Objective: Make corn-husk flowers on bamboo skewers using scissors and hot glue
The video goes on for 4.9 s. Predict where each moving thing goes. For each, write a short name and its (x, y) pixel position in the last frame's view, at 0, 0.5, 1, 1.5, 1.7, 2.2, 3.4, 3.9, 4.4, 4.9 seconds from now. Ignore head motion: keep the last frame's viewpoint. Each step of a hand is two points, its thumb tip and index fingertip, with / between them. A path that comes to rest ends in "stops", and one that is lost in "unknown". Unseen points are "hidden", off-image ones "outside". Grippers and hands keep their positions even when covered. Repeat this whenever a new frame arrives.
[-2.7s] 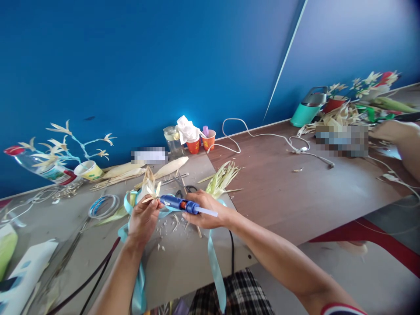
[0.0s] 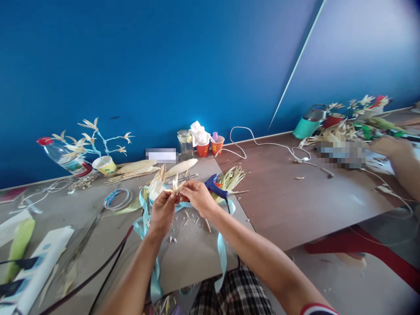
small corn-husk flower: (175, 186) (176, 187) (176, 187) (176, 186) (177, 186) (178, 186) (177, 186) (177, 187) (176, 192) (175, 195)
right hand: (179, 188)/(181, 193) (179, 188)/(184, 194) (178, 189)/(184, 194) (180, 189)/(185, 194) (179, 189)/(184, 193) (179, 189)/(183, 193) (179, 192)/(181, 197) (181, 195)/(181, 197) stops

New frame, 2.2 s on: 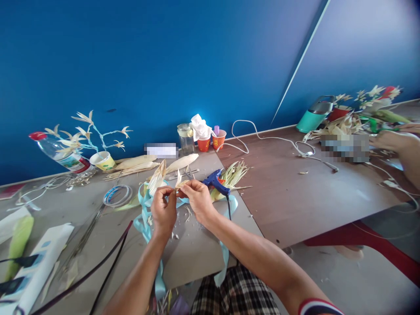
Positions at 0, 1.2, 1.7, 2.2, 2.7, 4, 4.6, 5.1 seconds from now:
small corn-husk flower: (178, 182) (178, 182) (178, 183) (177, 188) (176, 192) stops
left hand: (174, 191)/(172, 191) (176, 191)/(173, 192) (177, 193)/(176, 193) (180, 192)/(177, 191) (182, 194)/(181, 196) (170, 187)/(169, 189) (165, 190)/(165, 190) (169, 191)/(168, 188)
right hand: (181, 185)/(184, 190) (180, 188)/(182, 193) (182, 191)/(182, 194) stops

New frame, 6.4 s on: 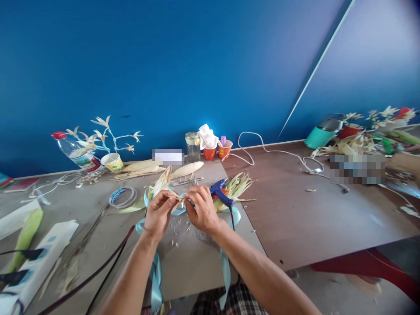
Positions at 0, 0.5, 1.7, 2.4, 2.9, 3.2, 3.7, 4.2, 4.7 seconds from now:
small corn-husk flower: (181, 199) (180, 197) (182, 195) (187, 186) (181, 196) (183, 193) (184, 192) (177, 201) (186, 190)
left hand: (176, 198)/(173, 198) (175, 200)/(170, 200) (179, 198)/(176, 195) (168, 190)/(175, 195) (178, 196)/(176, 202) (178, 196)/(176, 201) (172, 193)/(172, 196) stops
right hand: (187, 200)/(184, 200) (186, 200)/(184, 202) (185, 198)/(186, 203) (190, 191)/(192, 197) (184, 201)/(186, 206) (186, 197)/(187, 202) (186, 197)/(189, 203) (180, 205)/(184, 209) (188, 195)/(190, 199)

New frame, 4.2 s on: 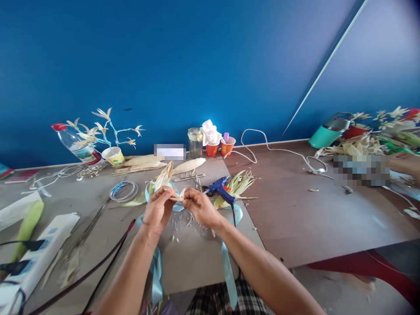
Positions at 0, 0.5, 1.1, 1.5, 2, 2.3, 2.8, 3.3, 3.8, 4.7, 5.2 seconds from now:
small corn-husk flower: (179, 197) (188, 186) (192, 182) (189, 187) (185, 192) (187, 184) (186, 183) (188, 182) (163, 175) (163, 178) (167, 181)
light blue satin ribbon: (179, 207) (179, 207) (179, 207) (179, 207) (179, 207) (179, 207) (179, 207) (179, 207) (179, 207) (179, 207) (199, 187)
left hand: (174, 189)/(173, 195) (174, 187)/(172, 197) (191, 196)/(191, 195) (196, 200)/(193, 197) (189, 195)/(189, 197) (187, 194)/(186, 194) (187, 193)/(184, 193) (189, 195)/(187, 196) (169, 188)/(167, 186) (170, 190)/(167, 189) (173, 190)/(172, 190)
right hand: (182, 201)/(186, 205) (191, 191)/(192, 195) (195, 185)/(196, 192) (192, 187)/(191, 191) (190, 190)/(187, 186) (188, 194)/(186, 190) (187, 195)/(185, 191) (188, 192)/(187, 192) (200, 183)/(200, 176) (188, 201)/(182, 186) (195, 196)/(186, 191)

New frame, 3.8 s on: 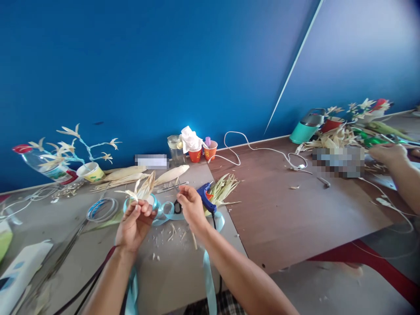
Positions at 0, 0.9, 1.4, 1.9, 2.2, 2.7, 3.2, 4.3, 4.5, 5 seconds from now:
light blue satin ribbon: (167, 211) (167, 211) (168, 207) (159, 232) (164, 234) (167, 239) (163, 234) (174, 229) stops
left hand: (142, 207)/(141, 205) (145, 208)/(143, 206) (150, 207)/(149, 206) (143, 203)/(143, 206) (144, 203)/(144, 207) (144, 203)/(144, 206) (143, 204)/(145, 204) (143, 203)/(149, 202) stops
right hand: (177, 196)/(178, 188) (169, 215)/(162, 199) (175, 209)/(166, 205) (168, 229)/(154, 224) (170, 231)/(153, 223) (163, 246)/(148, 227) (152, 231)/(151, 221) (172, 198)/(169, 194) (170, 203)/(167, 196) (171, 200)/(168, 199)

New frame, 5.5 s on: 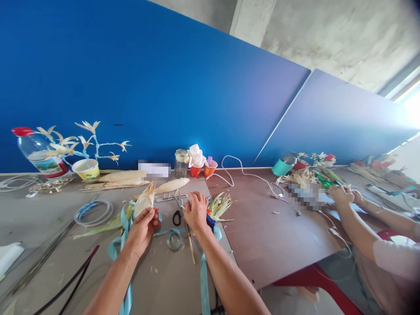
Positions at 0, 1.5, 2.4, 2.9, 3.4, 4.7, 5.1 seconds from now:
small corn-husk flower: (150, 200) (159, 201) (153, 200) (136, 199) (131, 197) (161, 197) (157, 198)
wide dried corn husk: (145, 196) (145, 196) (145, 196) (147, 187) (149, 180) (176, 228) (175, 226)
left hand: (156, 210)/(156, 210) (162, 214)/(163, 211) (156, 211)/(156, 212) (141, 208)/(146, 209) (138, 206)/(142, 208) (164, 212)/(158, 206) (165, 215)/(162, 208)
right hand: (188, 202)/(186, 195) (197, 242)/(190, 241) (167, 219)/(162, 211) unknown

